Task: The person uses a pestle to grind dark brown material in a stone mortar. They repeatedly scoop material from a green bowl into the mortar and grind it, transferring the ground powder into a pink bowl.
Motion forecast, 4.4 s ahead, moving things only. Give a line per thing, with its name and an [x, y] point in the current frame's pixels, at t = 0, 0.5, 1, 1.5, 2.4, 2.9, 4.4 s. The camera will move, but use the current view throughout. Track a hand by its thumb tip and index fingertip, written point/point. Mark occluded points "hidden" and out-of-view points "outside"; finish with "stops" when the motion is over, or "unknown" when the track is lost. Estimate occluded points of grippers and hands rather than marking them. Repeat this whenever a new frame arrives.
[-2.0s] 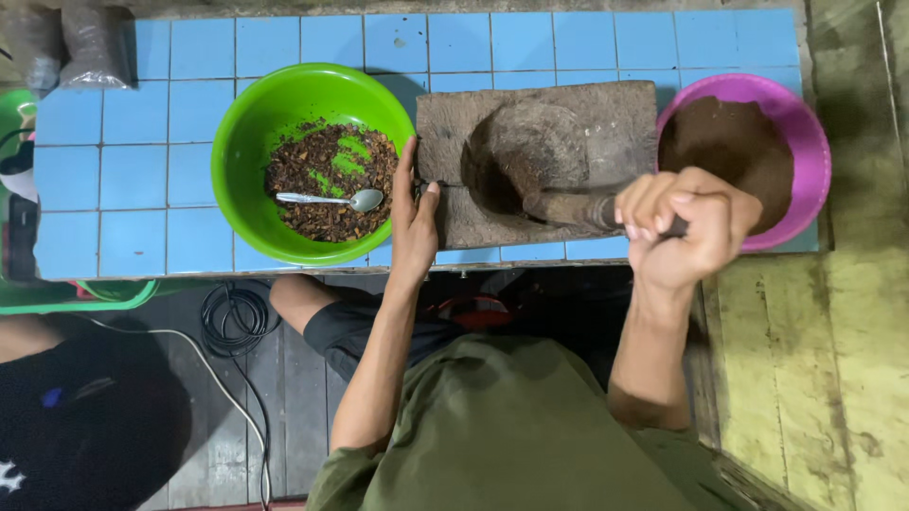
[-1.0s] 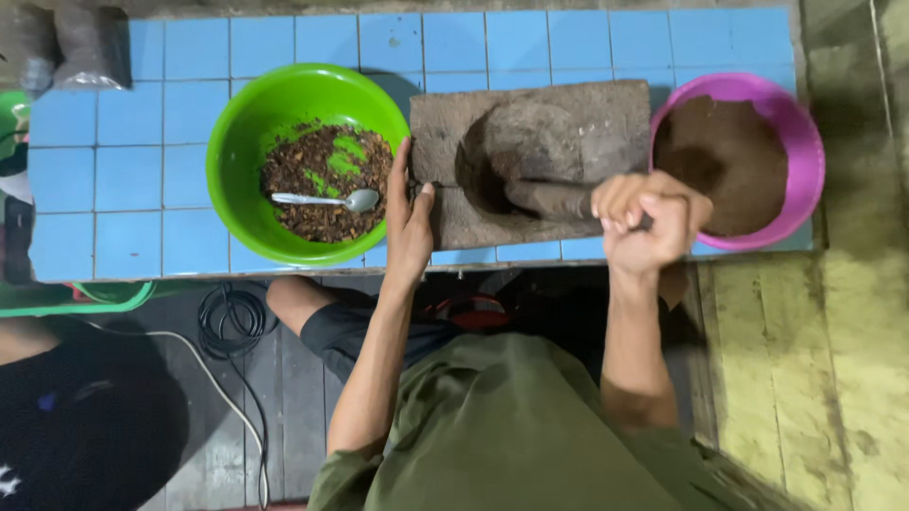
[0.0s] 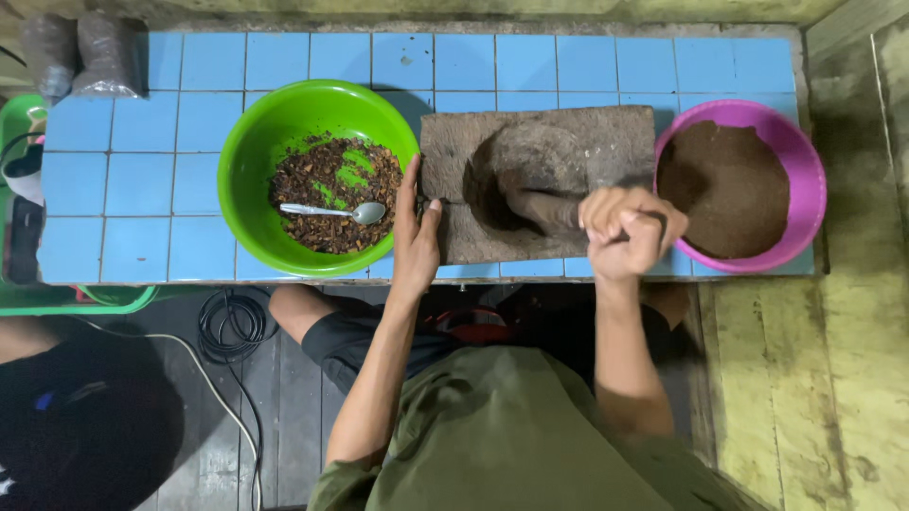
dark brown pestle: [565, 214] [599, 225] [591, 231] [578, 217] [588, 228] [598, 238] [589, 237]
right hand: [623, 218]/[613, 237] [678, 221]/[665, 247] [662, 234]/[650, 256] [638, 208]/[631, 236] [670, 235]/[656, 254] [678, 243]/[667, 267] [661, 247]/[650, 271]

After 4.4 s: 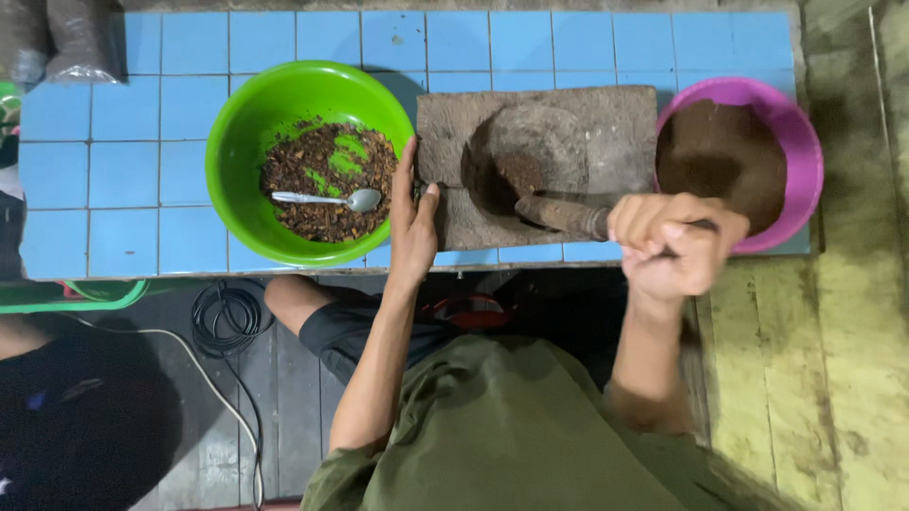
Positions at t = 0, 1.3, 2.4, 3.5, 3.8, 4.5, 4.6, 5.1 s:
dark brown pestle: [591, 223] [587, 187] [580, 223] [559, 195] [595, 223] [606, 214] [576, 206] [598, 200]
right hand: [663, 232]/[652, 256] [670, 209]/[651, 225] [642, 229]/[635, 256] [605, 180]/[599, 214] [659, 214]/[656, 249] [691, 214]/[673, 240] [649, 208]/[631, 230] [684, 208]/[666, 229]

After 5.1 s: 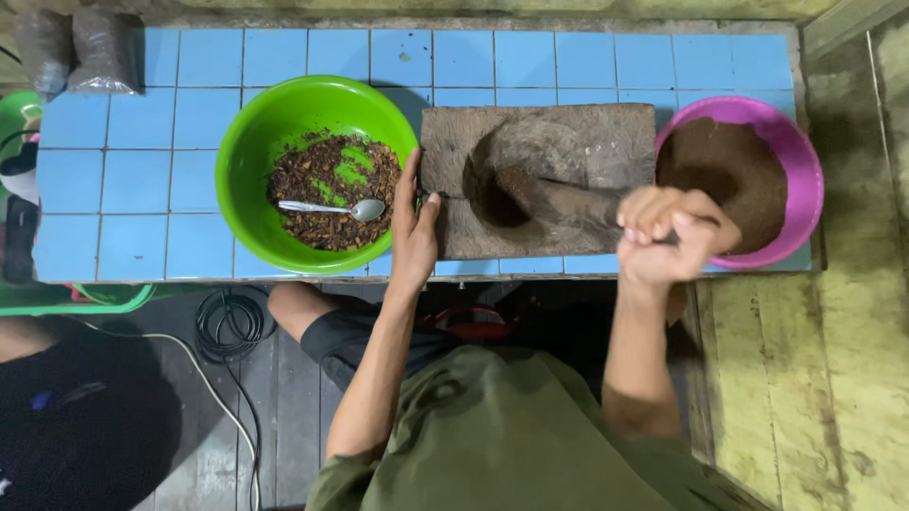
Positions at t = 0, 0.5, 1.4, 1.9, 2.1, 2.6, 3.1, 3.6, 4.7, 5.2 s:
dark brown pestle: [596, 209] [580, 243] [553, 205] [555, 212] [561, 214] [546, 210] [575, 227] [589, 217] [549, 245] [578, 222]
right hand: [682, 217]/[664, 238] [660, 262]/[645, 281] [596, 194]/[588, 225] [595, 204]/[588, 232] [608, 203]/[602, 235] [576, 216]/[572, 245] [627, 234]/[613, 255] [651, 233]/[636, 254] [591, 282]/[585, 299] [637, 198]/[627, 235]

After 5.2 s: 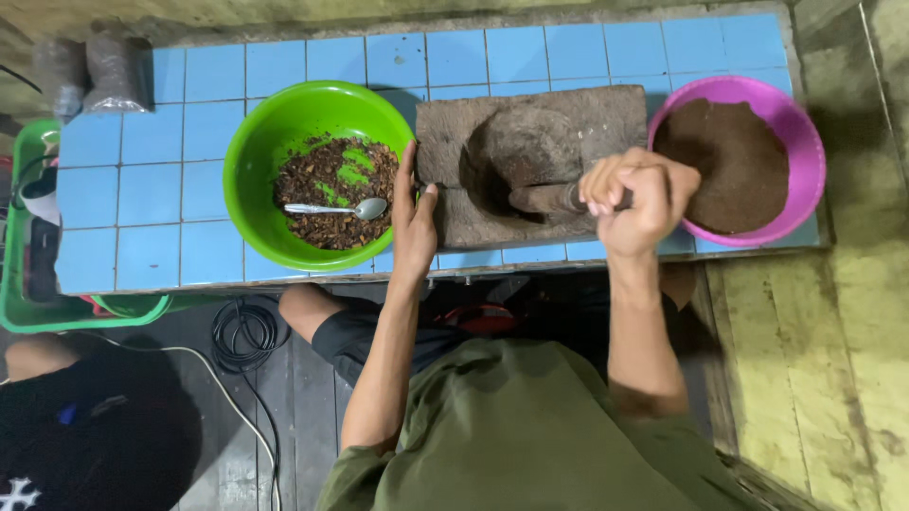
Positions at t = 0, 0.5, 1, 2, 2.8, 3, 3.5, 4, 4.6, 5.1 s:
dark brown pestle: [567, 199] [561, 199] [562, 190] [545, 203] [542, 189] [550, 213] [545, 190] [559, 198] [561, 191] [578, 186]
right hand: [621, 171]/[615, 208] [611, 196]/[606, 225] [612, 187]/[604, 213] [588, 209]/[584, 235] [570, 187]/[572, 220] [586, 213]/[591, 245] [580, 179]/[577, 211] [608, 196]/[600, 225] [608, 186]/[603, 215] [630, 167]/[623, 198]

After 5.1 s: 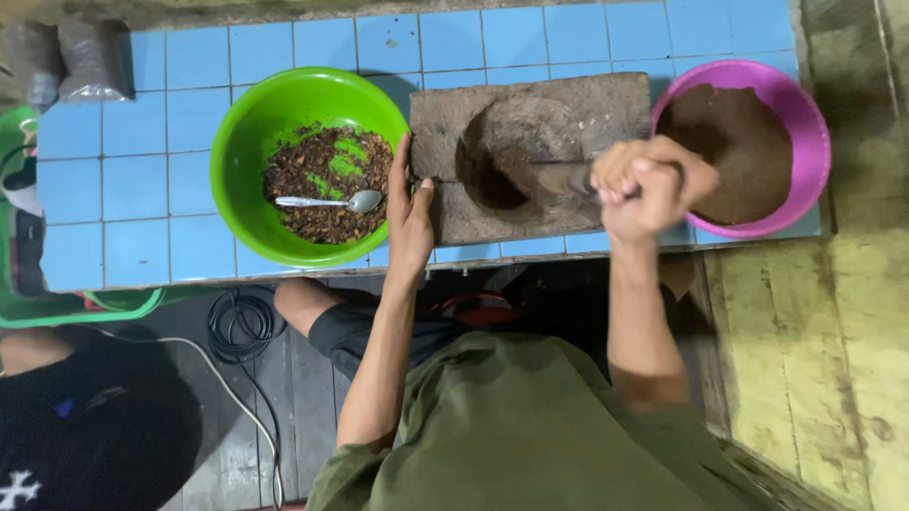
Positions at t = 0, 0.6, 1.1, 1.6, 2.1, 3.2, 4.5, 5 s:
dark brown pestle: [579, 180] [567, 193] [549, 216] [560, 205] [546, 193] [578, 191] [544, 194] [533, 204]
right hand: [635, 161]/[627, 193] [613, 189]/[611, 217] [577, 241]/[582, 271] [587, 217]/[591, 250] [576, 199]/[574, 227] [643, 183]/[632, 210] [576, 213]/[577, 235] [562, 233]/[562, 250]

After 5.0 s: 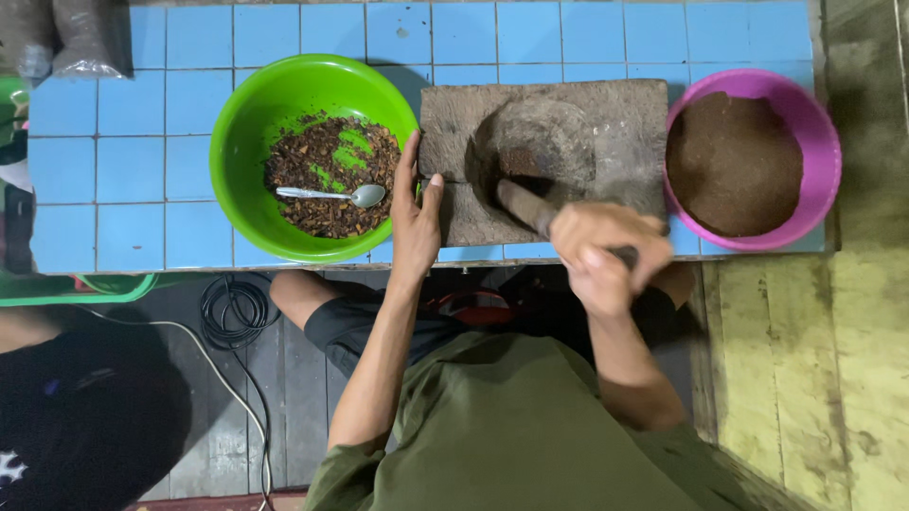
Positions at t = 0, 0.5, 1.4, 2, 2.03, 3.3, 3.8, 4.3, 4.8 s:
dark brown pestle: [545, 219] [559, 223] [581, 207] [578, 226] [579, 227] [566, 238] [567, 226] [591, 227] [582, 224]
right hand: [574, 252]/[572, 267] [613, 238]/[609, 264] [647, 204]/[628, 232] [611, 224]/[618, 246] [613, 220]/[620, 244] [596, 243]/[611, 272] [601, 219]/[611, 247] [638, 211]/[647, 241] [631, 217]/[640, 244]

